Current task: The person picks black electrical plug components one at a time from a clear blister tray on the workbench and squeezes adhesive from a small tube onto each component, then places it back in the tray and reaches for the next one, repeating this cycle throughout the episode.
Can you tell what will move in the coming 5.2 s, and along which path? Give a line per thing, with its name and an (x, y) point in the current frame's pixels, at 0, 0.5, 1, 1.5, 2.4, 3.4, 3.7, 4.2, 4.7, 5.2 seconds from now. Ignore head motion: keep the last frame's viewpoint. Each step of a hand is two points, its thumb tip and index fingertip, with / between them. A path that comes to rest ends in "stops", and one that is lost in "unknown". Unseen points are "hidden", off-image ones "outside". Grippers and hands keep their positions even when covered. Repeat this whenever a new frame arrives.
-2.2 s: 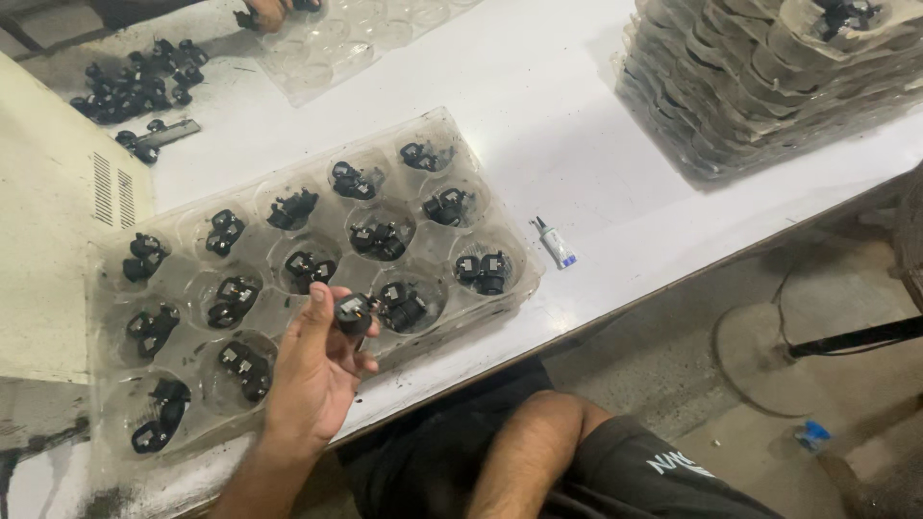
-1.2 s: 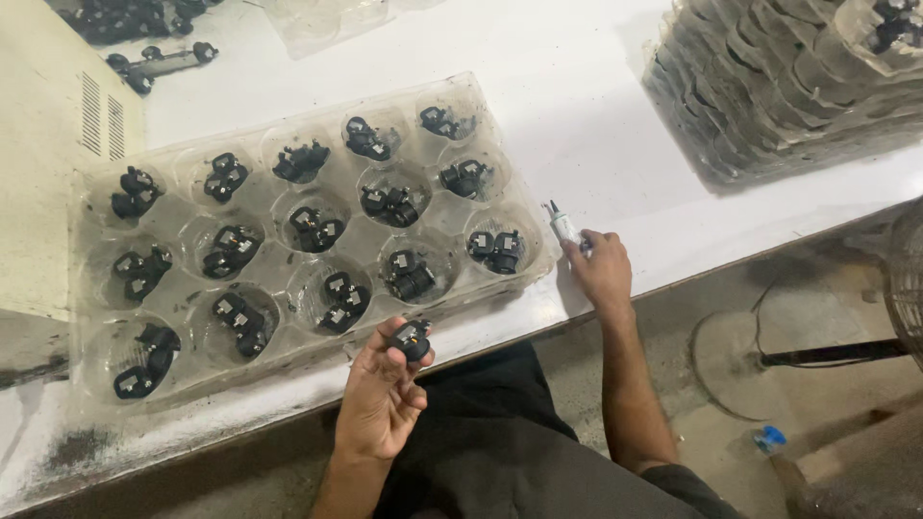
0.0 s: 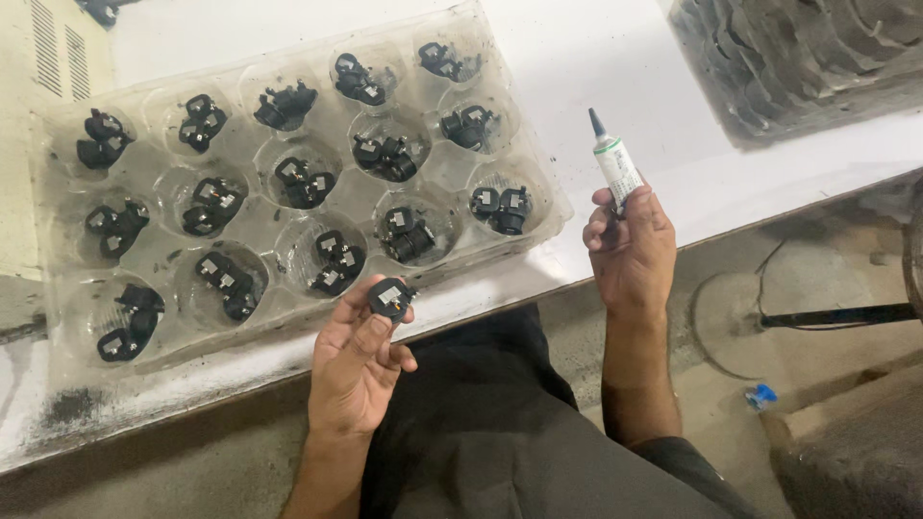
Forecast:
white adhesive tube: (616, 166) (578, 189) (546, 224) (450, 316) (485, 278) (458, 309) (458, 311) (479, 298) (467, 316) (414, 340)
black plug component: (389, 298) (383, 280) (377, 280) (371, 275) (378, 278) (385, 276) (383, 278) (394, 274) (389, 278) (368, 288)
left hand: (378, 322)/(377, 281) (375, 303)/(372, 267) (369, 302)/(365, 265) (361, 301)/(360, 259) (371, 304)/(366, 265) (373, 304)/(372, 260) (373, 306)/(369, 263) (384, 298)/(380, 260) (380, 305)/(376, 263) (360, 316)/(358, 272)
right hand: (649, 190)/(620, 170) (612, 210)/(592, 177) (581, 247)/(561, 209) (488, 336)/(494, 291) (515, 306)/(510, 259) (500, 333)/(500, 283) (490, 336)/(490, 290) (500, 326)/(501, 283) (505, 343)/(501, 290) (455, 351)/(461, 306)

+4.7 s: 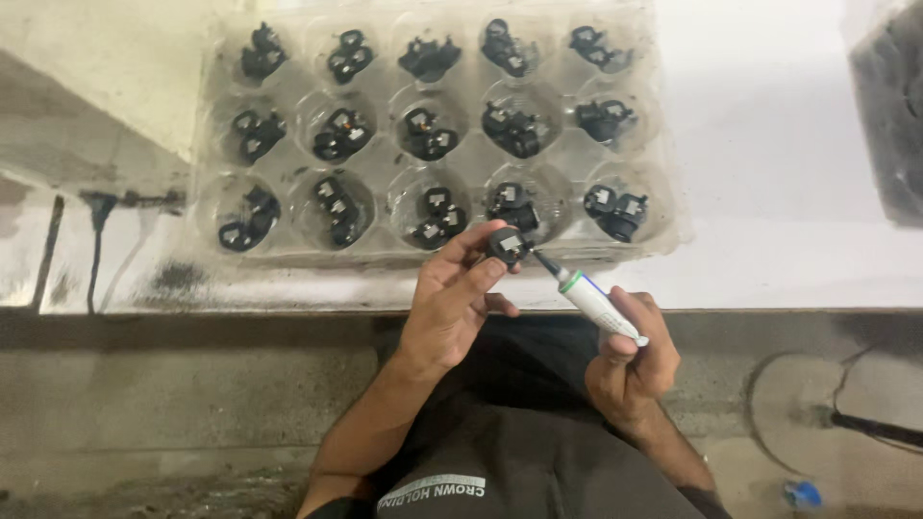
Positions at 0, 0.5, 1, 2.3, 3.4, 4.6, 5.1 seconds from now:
white adhesive tube: (594, 303) (546, 307) (547, 308) (543, 308) (542, 310) (558, 301) (542, 297)
black plug component: (508, 245) (486, 248) (486, 253) (485, 255) (485, 254) (493, 262) (488, 263)
left hand: (493, 267)/(498, 227) (472, 272)/(479, 231) (472, 276)/(476, 234) (473, 279)/(474, 238) (471, 276)/(477, 238) (478, 274)/(484, 258) (474, 276)/(478, 260)
right hand: (617, 341)/(621, 289) (561, 334)/(574, 293) (562, 333)/(574, 293) (559, 329)/(570, 296) (557, 328)/(569, 301) (569, 317)/(584, 293) (549, 311)/(564, 290)

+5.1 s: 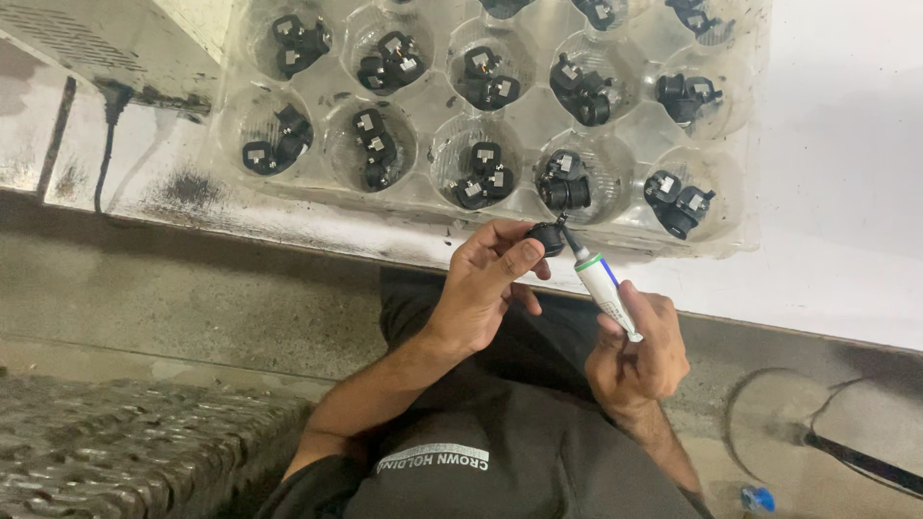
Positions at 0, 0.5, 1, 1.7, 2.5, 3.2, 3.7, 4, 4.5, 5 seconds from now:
white adhesive tube: (603, 287) (601, 288) (602, 289) (607, 292) (734, 264) (817, 265) (882, 280) (878, 277) (864, 280) (771, 276)
black plug component: (545, 238) (544, 237) (543, 238) (542, 239) (646, 89) (695, 42) (725, 13) stops
black plug component: outside outside outside outside outside outside outside outside outside (695, 335)
left hand: (529, 250)/(533, 232) (527, 250)/(533, 232) (526, 249)/(534, 232) (522, 245)/(541, 234) (645, 107)/(640, 83) (761, 1)/outside outside outside (768, 0)/outside (690, 342)/(708, 312)
right hand: (607, 303)/(631, 284) (606, 302)/(629, 285) (606, 305)/(629, 284) (615, 310)/(635, 290) (734, 283)/(764, 258) (824, 298)/(855, 274) (887, 317)/(914, 280) (890, 316)/(907, 274) (867, 322)/(896, 282) (773, 312)/(795, 275)

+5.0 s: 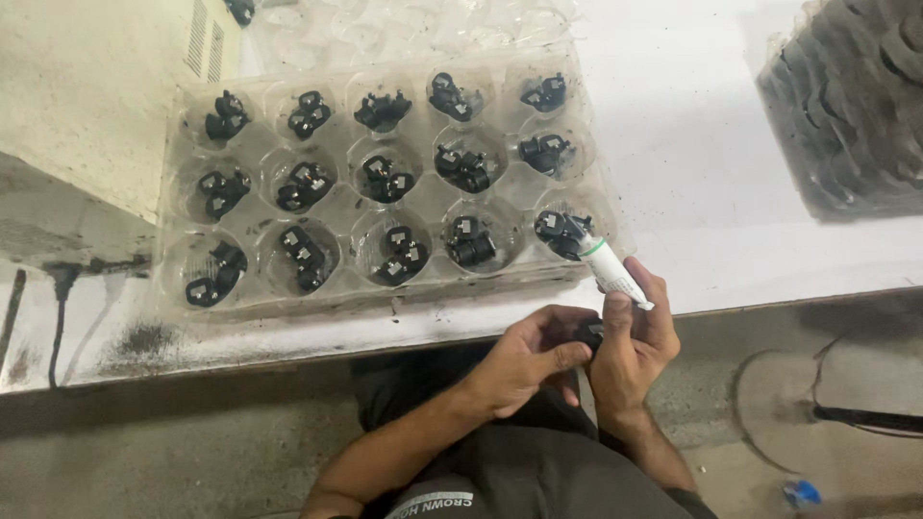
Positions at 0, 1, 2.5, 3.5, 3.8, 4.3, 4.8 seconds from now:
white adhesive tube: (610, 270) (502, 315) (503, 309) (508, 309) (517, 310) (574, 271) (662, 261)
black plug component: (588, 334) (443, 268) (457, 281) (457, 280) (464, 281) (509, 163) hidden
left hand: (578, 341)/(589, 312) (435, 290)/(437, 251) (440, 292)/(448, 286) (441, 289)/(453, 284) (446, 285)/(459, 285) (501, 181)/(495, 163) (541, 79)/(527, 71)
right hand: (619, 297)/(627, 264) (513, 330)/(518, 310) (514, 325)/(519, 308) (522, 327)/(522, 307) (530, 328)/(534, 309) (581, 292)/(590, 270) (672, 287)/(689, 265)

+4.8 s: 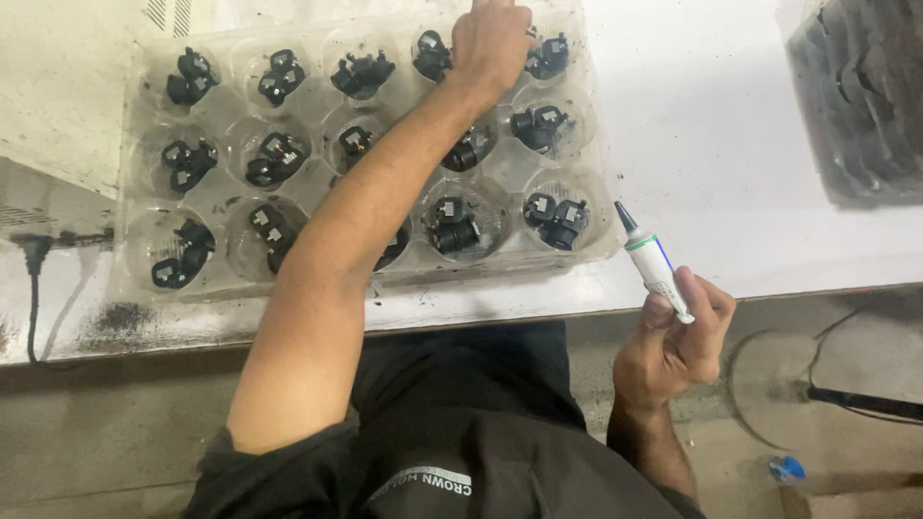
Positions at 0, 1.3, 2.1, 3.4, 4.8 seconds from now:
white adhesive tube: (653, 267) (642, 269) (491, 321) (467, 326) (475, 315)
black plug component: (537, 63) (508, 116) (423, 259) (412, 269) (419, 286)
left hand: (535, 42)/(520, 32) (529, 141)/(522, 131) (396, 295)/(397, 252) (393, 300)/(395, 259) (400, 296)/(407, 291)
right hand: (662, 297)/(684, 274) (658, 300)/(664, 263) (510, 338)/(517, 324) (493, 342)/(487, 335) (495, 333)/(494, 325)

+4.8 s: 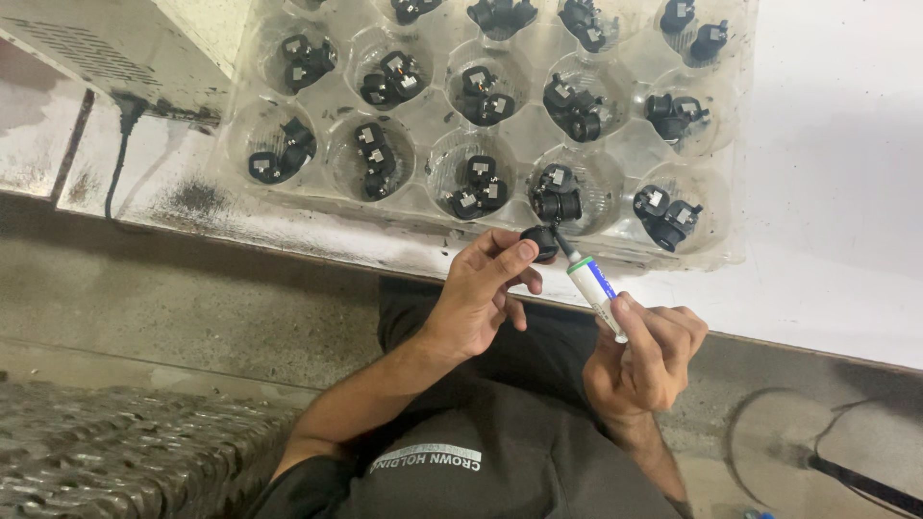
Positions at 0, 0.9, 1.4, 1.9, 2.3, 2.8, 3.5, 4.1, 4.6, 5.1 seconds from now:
white adhesive tube: (594, 288) (633, 267) (806, 294) (837, 296) (882, 300) (901, 287) (748, 308) (664, 294) (595, 311) (591, 306)
black plug component: (538, 244) (564, 204) (703, 15) (698, 25) hidden hidden (685, 43) stops
black plug component: (687, 110) (687, 110) (687, 110) (687, 110) (687, 110) (690, 118) (657, 282) (568, 248) (538, 227) (537, 228)
left hand: (522, 248)/(522, 245) (542, 204)/(542, 176) (683, 27)/(717, 2) (672, 36)/(696, 31) (690, 41)/(709, 36) (711, 112)/(701, 95) (663, 293)/(668, 275) (552, 279)/(565, 239) (518, 259)/(529, 212) (520, 260)/(528, 214)
right hand: (605, 312)/(620, 303) (645, 299)/(660, 282) (815, 333)/(845, 317) (851, 340)/(869, 320) (894, 340)/(916, 315) (918, 330)/outside (739, 335)/(776, 312) (676, 327)/(687, 295) (600, 329)/(623, 315) (595, 322)/(617, 310)

